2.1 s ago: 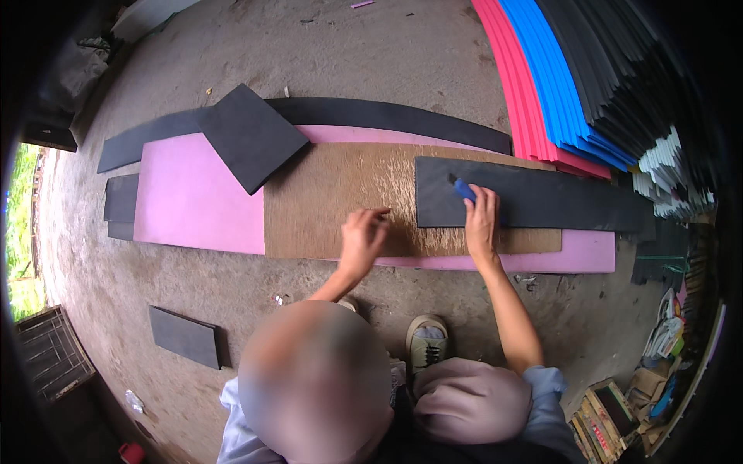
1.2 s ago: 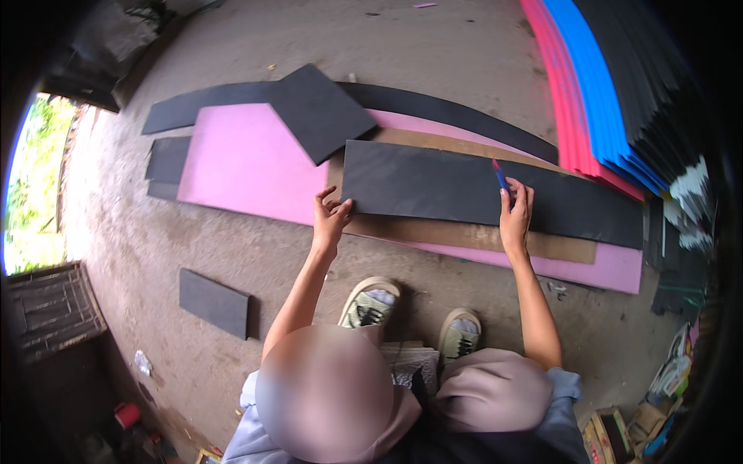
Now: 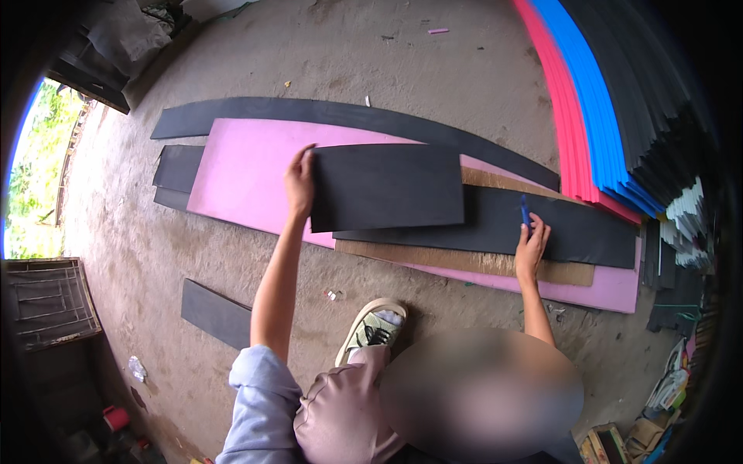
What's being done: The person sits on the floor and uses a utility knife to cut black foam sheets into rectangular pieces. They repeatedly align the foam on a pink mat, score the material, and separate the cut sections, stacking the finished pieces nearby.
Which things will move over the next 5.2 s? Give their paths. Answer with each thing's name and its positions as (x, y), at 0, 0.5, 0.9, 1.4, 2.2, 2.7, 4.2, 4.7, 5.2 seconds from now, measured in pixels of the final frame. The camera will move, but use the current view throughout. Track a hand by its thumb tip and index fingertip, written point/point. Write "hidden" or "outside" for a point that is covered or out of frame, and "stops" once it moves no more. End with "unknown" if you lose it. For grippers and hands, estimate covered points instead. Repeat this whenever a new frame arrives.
blue utility knife: (526, 216) (528, 235) (528, 235) (528, 235) (528, 235) (528, 235) (526, 232) (496, 207) (473, 200)
black foam rectangle: (387, 187) (408, 206) stops
left hand: (309, 152)/(313, 144) (334, 199)/(330, 187) (337, 209)/(335, 196) (338, 209)/(336, 198) (336, 213)/(335, 200) (339, 242)/(340, 207) (439, 233)/(439, 193) (457, 233)/(456, 195) (450, 255)/(463, 202)
right hand: (526, 225)/(532, 214) (499, 229)/(504, 215) (473, 227)/(479, 208) (474, 229)/(480, 207) (473, 229)/(479, 209) (473, 224)/(478, 203) (536, 244)/(537, 227) (497, 217)/(504, 208) (468, 205)/(479, 204)

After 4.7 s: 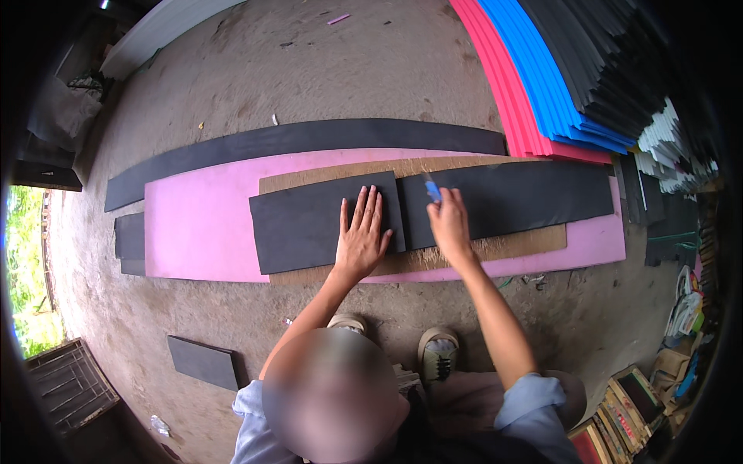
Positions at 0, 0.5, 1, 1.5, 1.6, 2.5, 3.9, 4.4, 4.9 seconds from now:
blue utility knife: (434, 193) (406, 191) (413, 228) (417, 257) (415, 264) (421, 224) (404, 209) (465, 208) (521, 205)
long black foam strip: (432, 206) (432, 206) (432, 206) (432, 206) (432, 206) (432, 206) (430, 211) (430, 220) (460, 227)
black foam rectangle: (325, 222) (325, 222) (325, 222) (325, 222) (325, 222) (325, 222) (222, 200) (217, 214) (217, 214)
left hand: (393, 234)/(381, 194) (394, 257)/(389, 200) (392, 255)/(389, 199) (393, 253)/(389, 198) (392, 255)/(387, 198) (395, 258)/(392, 201) (275, 229)/(267, 214) (388, 236)/(378, 187) (413, 244)/(410, 209)
right hand: (436, 203)/(443, 191) (400, 199)/(414, 194) (411, 230)/(416, 222) (412, 274)/(420, 262) (415, 270)/(422, 262) (403, 196)/(404, 211) (402, 210)/(408, 217) (462, 211)/(468, 207) (512, 212)/(520, 195)

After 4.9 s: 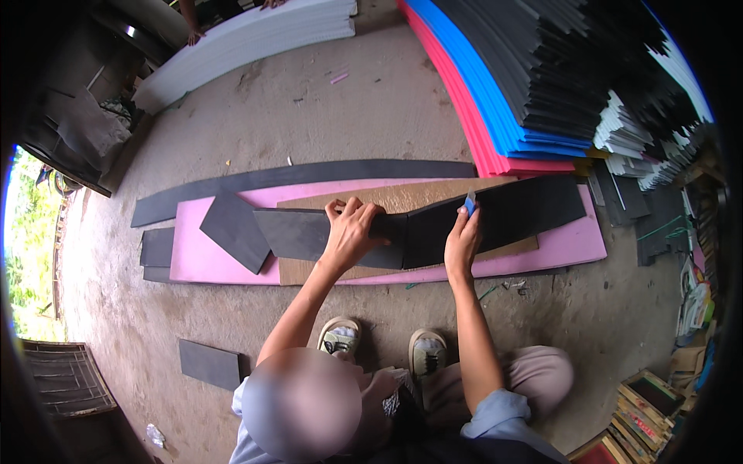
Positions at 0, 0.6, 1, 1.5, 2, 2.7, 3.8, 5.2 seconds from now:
blue utility knife: (470, 206) (443, 204) (428, 221) (410, 243) (408, 243) (404, 239) (393, 223) (332, 247)
long black foam strip: (427, 233) (419, 234) (422, 232) (429, 228) (430, 229) (427, 227) (419, 213) (356, 216)
left hand: (386, 242)/(380, 213) (371, 244)/(364, 223) (383, 241)/(383, 226) (388, 239)/(381, 226) (388, 241)/(382, 228) (389, 235)/(384, 223) (371, 222)/(368, 210) (303, 233)/(297, 223)
right hand: (462, 211)/(469, 199) (441, 203)/(446, 202) (427, 225)/(433, 227) (406, 249)/(414, 253) (402, 251)/(411, 255) (399, 245)/(407, 248) (388, 226)/(396, 231) (319, 238)/(328, 242)

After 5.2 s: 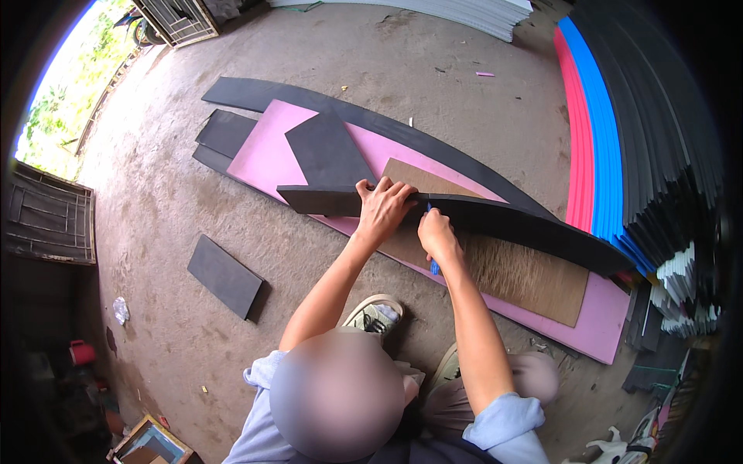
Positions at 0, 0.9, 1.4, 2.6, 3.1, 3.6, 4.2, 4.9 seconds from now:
blue utility knife: (432, 232) (424, 225) (363, 195) (397, 210) (394, 202) (394, 203) (393, 210) (369, 188)
long black foam strip: (467, 216) (466, 227) (420, 205) (442, 172) (442, 174) (439, 175) (438, 174) (415, 191)
left hand: (415, 204)/(414, 191) (406, 216)/(405, 202) (327, 207)/(322, 191) (366, 192)/(362, 182) (366, 196)/(361, 185) (368, 196)/(362, 186) (375, 187)/(370, 179) (347, 180)/(343, 171)
right hand: (426, 217)/(429, 224) (427, 242)/(432, 240) (369, 222)/(378, 216) (390, 224)/(398, 224) (384, 218)/(393, 219) (386, 219)/(392, 219) (381, 217)/(390, 217) (357, 208)/(371, 209)

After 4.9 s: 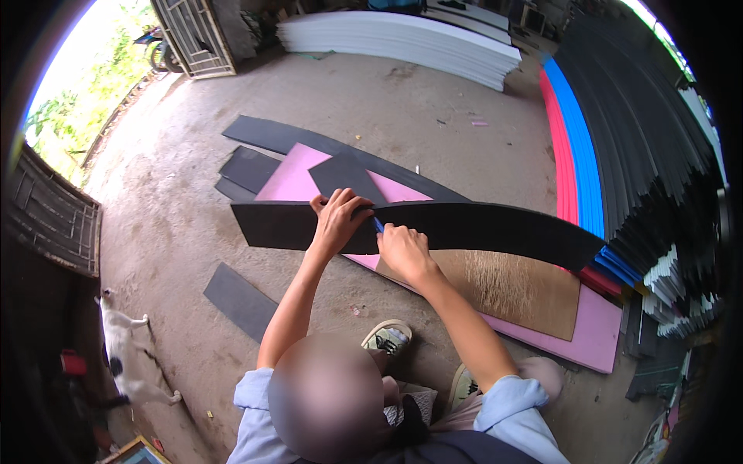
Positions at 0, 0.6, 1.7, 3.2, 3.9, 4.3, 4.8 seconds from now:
blue utility knife: (380, 226) (372, 293) (372, 293) (372, 293) (372, 298) (411, 238) (511, 281)
long black foam strip: (425, 225) (423, 255) (528, 275) (527, 285) (527, 285) (527, 285) (535, 300)
left hand: (371, 215)/(368, 207) (392, 226)/(394, 216) (489, 229)/(494, 219) (387, 261)/(387, 252) (369, 293)/(366, 286) (387, 250)/(384, 244) (493, 267)/(496, 243)
right hand: (380, 238)/(391, 239) (448, 231)/(453, 222) (532, 253)/(542, 252) (428, 262)/(428, 257) (370, 293)/(376, 289) (420, 237)/(419, 231) (505, 295)/(504, 291)

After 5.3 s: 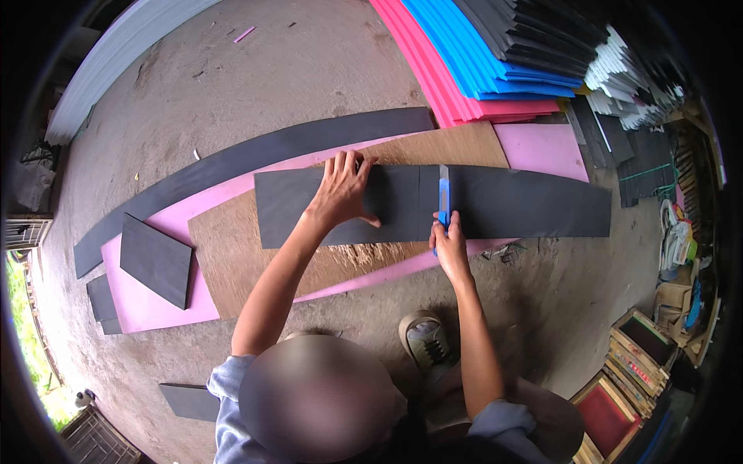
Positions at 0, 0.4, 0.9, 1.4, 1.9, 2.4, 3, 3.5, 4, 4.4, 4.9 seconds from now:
blue utility knife: (443, 204) (434, 178) (422, 161) (378, 219) (371, 223) (374, 232) (379, 267) (384, 245) (457, 151) (376, 222) (341, 161)
long black foam strip: (432, 203) (416, 204) (414, 184) (416, 192) (412, 192) (413, 195) (412, 207) (510, 172) stops
black foam rectangle: hidden hidden hidden hidden hidden hidden hidden (248, 244) (252, 192) (264, 168) (229, 126)
left hand: (376, 219)/(374, 159) (332, 209)/(319, 185) (321, 212)/(307, 191) (354, 211)/(349, 193) (351, 217)/(345, 202) (343, 222)/(345, 206) (348, 226)/(351, 216) (335, 217)/(327, 197) (131, 188)/(91, 166) (244, 259)/(227, 238) (178, 264)/(162, 252)
right hand: (434, 220)/(434, 216) (428, 209)/(434, 197) (414, 189)/(430, 168) (376, 244)/(394, 230) (367, 246)/(380, 248) (364, 243)/(380, 229) (369, 244)/(375, 237) (383, 245)/(388, 237) (436, 119)/(436, 129) (346, 208)/(355, 187) (305, 178)/(320, 150)

